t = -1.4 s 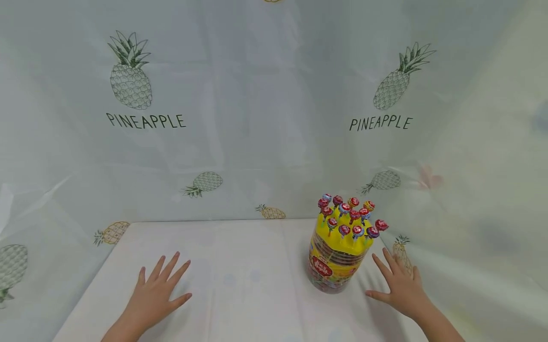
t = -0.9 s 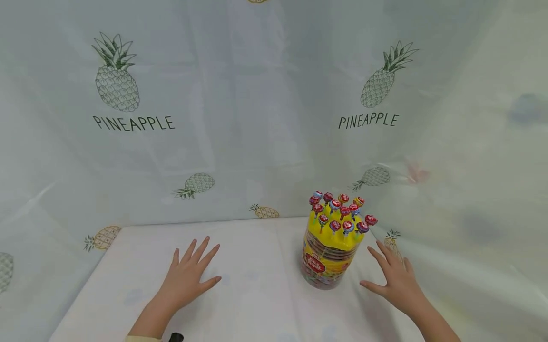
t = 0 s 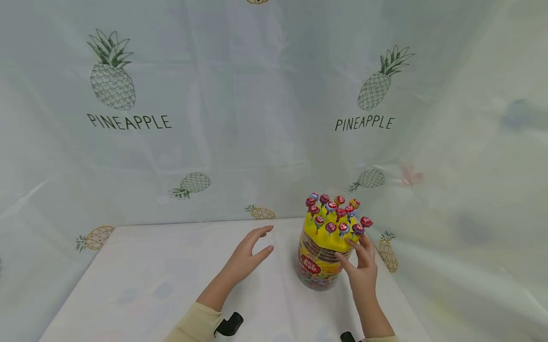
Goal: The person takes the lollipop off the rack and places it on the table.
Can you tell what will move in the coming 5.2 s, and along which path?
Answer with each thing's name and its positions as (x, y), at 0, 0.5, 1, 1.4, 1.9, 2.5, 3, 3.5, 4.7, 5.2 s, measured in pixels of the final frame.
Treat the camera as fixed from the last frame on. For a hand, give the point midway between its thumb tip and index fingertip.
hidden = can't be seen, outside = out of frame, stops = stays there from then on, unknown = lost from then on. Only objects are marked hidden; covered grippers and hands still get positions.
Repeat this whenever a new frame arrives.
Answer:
dark red lollipop with yellow stick: (310, 203) (310, 203) (310, 203) (311, 204) (307, 199) (284, 224) (273, 250) (272, 263) (277, 269) (276, 269)
left hand: (274, 240) (291, 223) (308, 209) (316, 208) (312, 204) (287, 229) (276, 255) (274, 269) (280, 276) (279, 276)

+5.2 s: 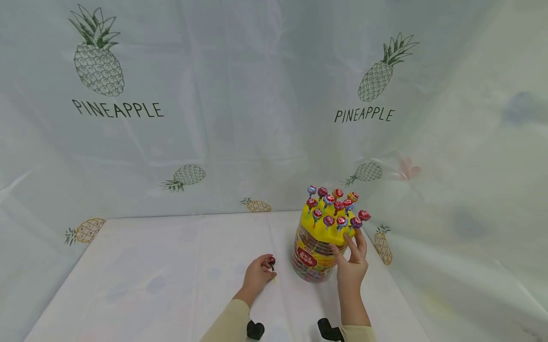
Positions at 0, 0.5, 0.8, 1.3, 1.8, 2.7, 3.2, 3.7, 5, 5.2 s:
blue lollipop with yellow stick: (311, 191) (311, 191) (311, 191) (311, 191) (311, 191) (312, 192) (309, 188) (286, 196) (258, 255) (258, 260)
left hand: (275, 270) (274, 271) (274, 272) (271, 251) (291, 217) (313, 191) (312, 188) (291, 200) (260, 259) (260, 264)
right hand: (342, 240) (344, 242) (358, 235) (349, 224) stops

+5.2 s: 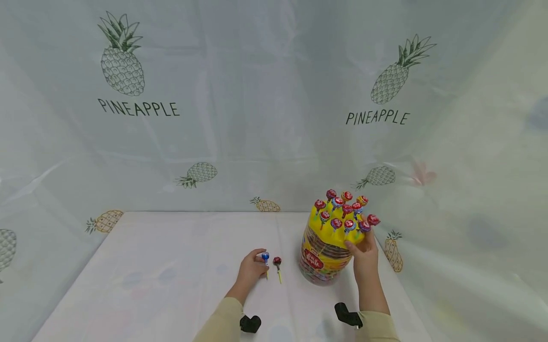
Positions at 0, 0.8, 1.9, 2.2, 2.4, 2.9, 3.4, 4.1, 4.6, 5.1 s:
red lollipop with green stick: (319, 205) (319, 205) (319, 205) (319, 205) (319, 205) (319, 205) (319, 205) (320, 206) (320, 202) (300, 211)
left hand: (268, 263) (271, 268) (271, 267) (272, 255) (279, 242) (303, 223) (321, 214) (328, 216) (327, 213) (306, 219)

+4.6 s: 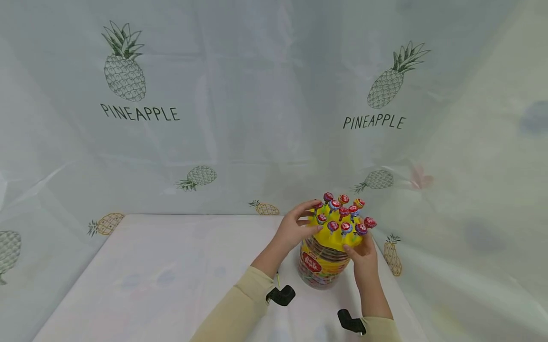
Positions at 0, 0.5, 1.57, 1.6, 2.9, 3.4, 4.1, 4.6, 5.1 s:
red lollipop with green stick: (317, 205) (297, 214) (259, 256) (259, 257) (258, 265) stops
left hand: (323, 215) (303, 222) (262, 264) (261, 265) (261, 273) (262, 272) (263, 273) (263, 266) (289, 240)

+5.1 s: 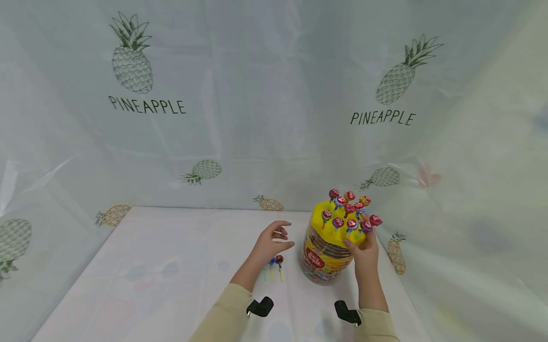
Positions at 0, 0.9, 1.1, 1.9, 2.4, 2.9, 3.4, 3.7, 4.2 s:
green lollipop with red stick: (326, 217) (326, 217) (326, 216) (295, 218) (278, 234) (261, 247) (255, 255) (255, 259) (255, 261)
left hand: (294, 237) (334, 231) (335, 232) (301, 225) (281, 237) (264, 250) (257, 261) (258, 265) (258, 267)

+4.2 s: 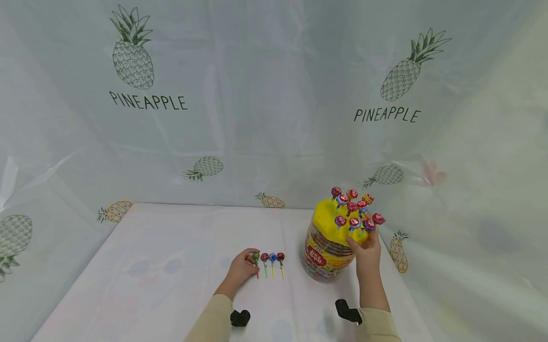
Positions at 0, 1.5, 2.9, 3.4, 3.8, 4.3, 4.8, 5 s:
purple lollipop: (340, 222) (340, 222) (340, 222) (341, 221) (332, 215) (305, 222) (279, 230) (269, 234)
left hand: (260, 265) (265, 251) (344, 241) (346, 239) (339, 231) (311, 236) (284, 243) (272, 242)

